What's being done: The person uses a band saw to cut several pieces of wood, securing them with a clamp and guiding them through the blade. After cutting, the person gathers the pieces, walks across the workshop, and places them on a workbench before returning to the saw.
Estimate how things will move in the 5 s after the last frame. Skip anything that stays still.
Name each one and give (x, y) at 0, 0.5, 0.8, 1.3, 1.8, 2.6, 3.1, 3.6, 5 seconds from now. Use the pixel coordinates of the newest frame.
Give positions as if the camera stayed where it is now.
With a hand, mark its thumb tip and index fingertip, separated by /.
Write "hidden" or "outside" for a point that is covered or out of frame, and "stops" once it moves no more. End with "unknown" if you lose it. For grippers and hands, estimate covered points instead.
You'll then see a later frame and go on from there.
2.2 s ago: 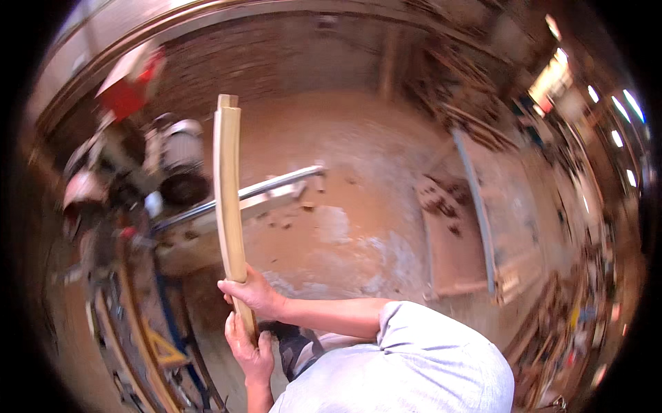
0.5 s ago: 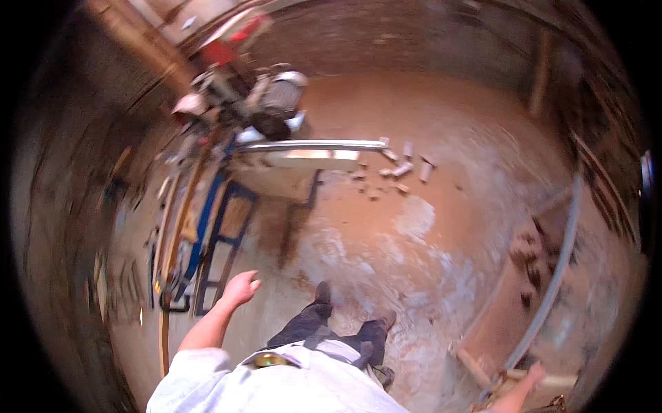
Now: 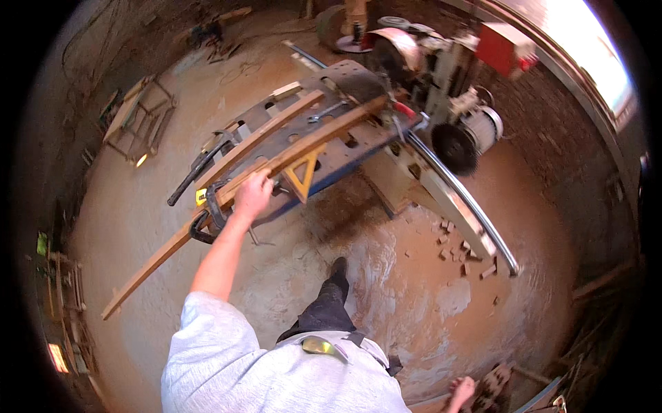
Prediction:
brown wooden slat: (259, 136) (258, 141) (259, 142) (256, 140) (271, 127) (326, 123) (330, 134) (333, 139) (316, 157)
red-handled toggle clamp: (393, 100) (393, 100) (393, 100) (393, 100) (390, 104) (391, 102) (394, 107) (393, 103) (404, 112)
left hand: (270, 182)/(268, 172) (239, 170)/(232, 161) (236, 170)/(230, 162) (230, 168)/(227, 156) (239, 165)/(235, 150) (285, 149)/(276, 161) (327, 144)/(319, 138) (331, 141)/(324, 138) (350, 151)/(334, 130)
right hand: (468, 378)/(463, 379) (458, 297)/(455, 300) (462, 230)/(458, 235) (435, 124)/(441, 124) (394, 112)/(396, 118) (398, 123)/(400, 126) (404, 130)/(406, 134) (409, 126)/(410, 128) (407, 136)/(410, 139)

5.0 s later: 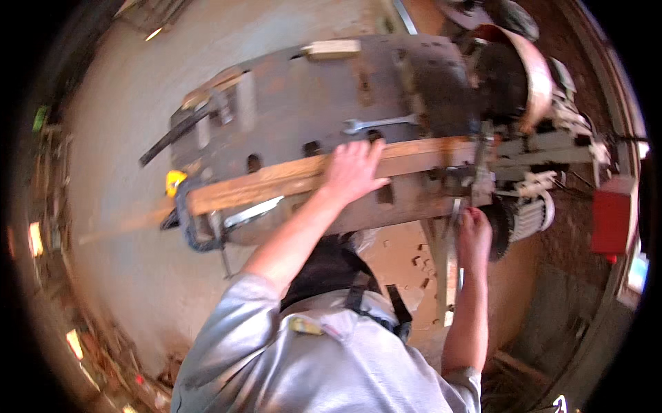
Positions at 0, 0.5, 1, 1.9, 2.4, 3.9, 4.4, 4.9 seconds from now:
brown wooden slat: (336, 163) (377, 152) (359, 132) (335, 68) (331, 54) outside (196, 43) (237, 115)
red-handled toggle clamp: (481, 181) (461, 161) (455, 135) (416, 62) (404, 47) (391, 21) (406, 35) (438, 78)
slotted metal sliding saw table: (326, 139) (353, 131) (342, 118) (323, 69) (322, 60) (296, 29) (278, 43) (276, 87)
left hand: (385, 182)/(378, 141) (375, 174)/(371, 138) (369, 153)/(365, 117) (341, 85)/(336, 54) (334, 72)/(330, 45) outside/(287, 1) (184, 39)/(189, 41) (232, 111)/(231, 114)
right hand: (464, 210)/(464, 211) (456, 195)/(457, 200) (452, 168)/(453, 173) (417, 82)/(421, 93) (401, 65)/(406, 73) (391, 31)/(398, 37) (406, 45)/(409, 51) (440, 101)/(441, 101)

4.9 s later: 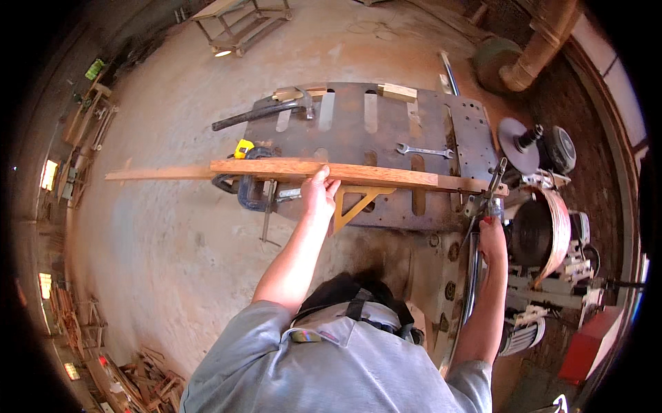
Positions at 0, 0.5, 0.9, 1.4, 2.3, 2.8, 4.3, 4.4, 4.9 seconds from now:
brown wooden slat: (326, 171) (347, 200) (361, 199) (408, 228) (381, 234) (413, 239) (407, 189) (406, 182) (418, 150)
red-handled toggle clamp: (489, 198) (490, 246) (481, 266) (491, 283) (489, 287) (476, 282) (486, 222) (485, 214) (479, 172)
slotted metal sliding saw table: (362, 153) (397, 172) (402, 186) (384, 203) (384, 203) (419, 216) (406, 162) (407, 156) (419, 134)
left hand: (324, 167)/(321, 167) (314, 202)/(314, 177) (320, 202)/(326, 184) (430, 244)/(425, 233) (437, 254)/(436, 241) (427, 243)/(428, 235) (418, 212)/(425, 181) (418, 204)/(424, 173) (416, 165)/(423, 138)
right hand: (481, 220)/(484, 219) (478, 267)/(482, 267) (463, 295)/(469, 294) (465, 311)/(469, 308) (463, 317)/(469, 312) (455, 308)/(461, 310) (473, 249)/(477, 252) (473, 240)/(476, 244) (468, 191)/(473, 197)

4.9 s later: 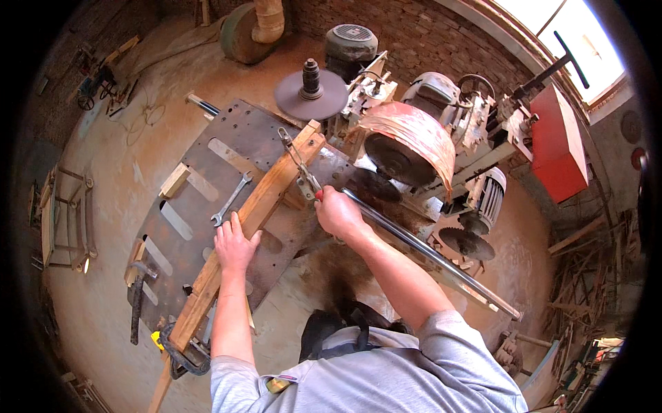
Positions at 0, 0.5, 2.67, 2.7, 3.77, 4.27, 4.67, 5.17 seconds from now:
brown wooden slat: (243, 225) (220, 214) (234, 345) (241, 345) (301, 341) (309, 361) (310, 369) (321, 391)
red-handled toggle clamp: (304, 173) (279, 158) (370, 217) (378, 220) (438, 259) stops
slotted metal sliding saw table: (228, 215) (214, 207) (260, 263) (267, 264) (286, 275) stops
left hand: (258, 234)/(234, 213) (240, 221)/(216, 199) (251, 385)/(256, 373) (257, 386)/(263, 374) (345, 366)/(337, 350) (354, 371)/(345, 357) (356, 381)/(347, 367) outside/(342, 409)
right hand: (317, 205)/(326, 199) (296, 187)/(302, 184) (396, 241)/(393, 232) (401, 245)/(398, 235) (554, 161)/(555, 166) (559, 153)/(559, 156) (547, 146)/(545, 141) (550, 130)/(547, 128)

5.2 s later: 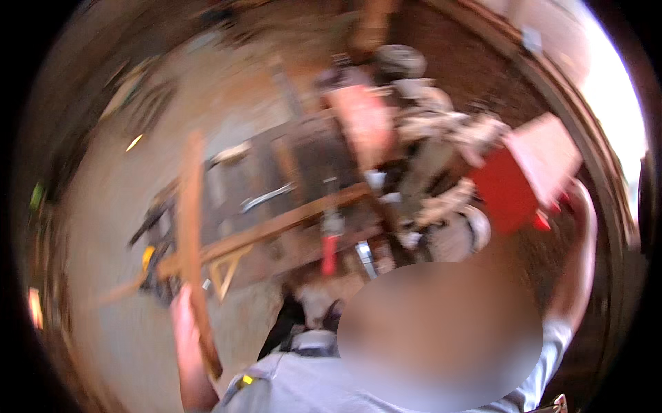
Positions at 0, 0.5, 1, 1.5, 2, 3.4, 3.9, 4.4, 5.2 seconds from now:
brown wooden slat: (190, 253) (190, 259) (285, 301) (361, 398) outside outside outside outside outside
left hand: (184, 288)/(192, 286) (189, 294)/(194, 290) (256, 330)/(250, 310) (250, 364)/(262, 356) outside outside outside outside outside
right hand: (560, 188)/(558, 187) (572, 219)/(574, 204) (256, 330)/(277, 305) (312, 394)/(314, 387) outside outside outside outside outside

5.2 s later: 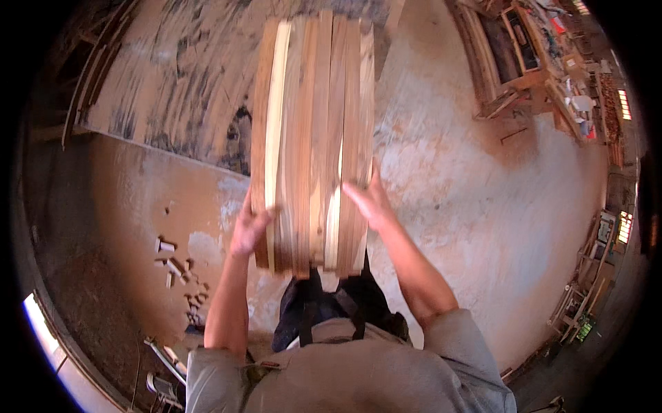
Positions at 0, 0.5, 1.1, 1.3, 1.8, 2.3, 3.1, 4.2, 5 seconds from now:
pale wooden slat: (273, 145) (270, 164) (272, 187) (271, 188) (280, 199) (546, 165) (580, 298) (551, 363) (503, 409)
brown wooden slat: (260, 145) (257, 166) (255, 192) (254, 189) (258, 195) (530, 102) (581, 268) (552, 352) (502, 404)
bundle of wooden slats: (313, 145) (311, 162) (317, 182) (318, 183) (333, 196) (527, 239) (569, 314) (540, 372) outside
left hand: (273, 213)/(254, 187) (247, 187)/(272, 185) (250, 214)/(272, 209) (249, 210)/(271, 203) (245, 224)/(268, 218) (454, 219)/(445, 216) (548, 281)/(540, 279) (551, 347)/(544, 349) (507, 397)/(500, 397)
right hand: (344, 186)/(369, 159) (374, 189)/(354, 192) (371, 201)/(347, 209) (371, 196)/(345, 207) (382, 221)/(351, 225) (485, 280)/(464, 263) (537, 335)/(537, 321) (519, 373)/(522, 363) (484, 408)/(486, 403)

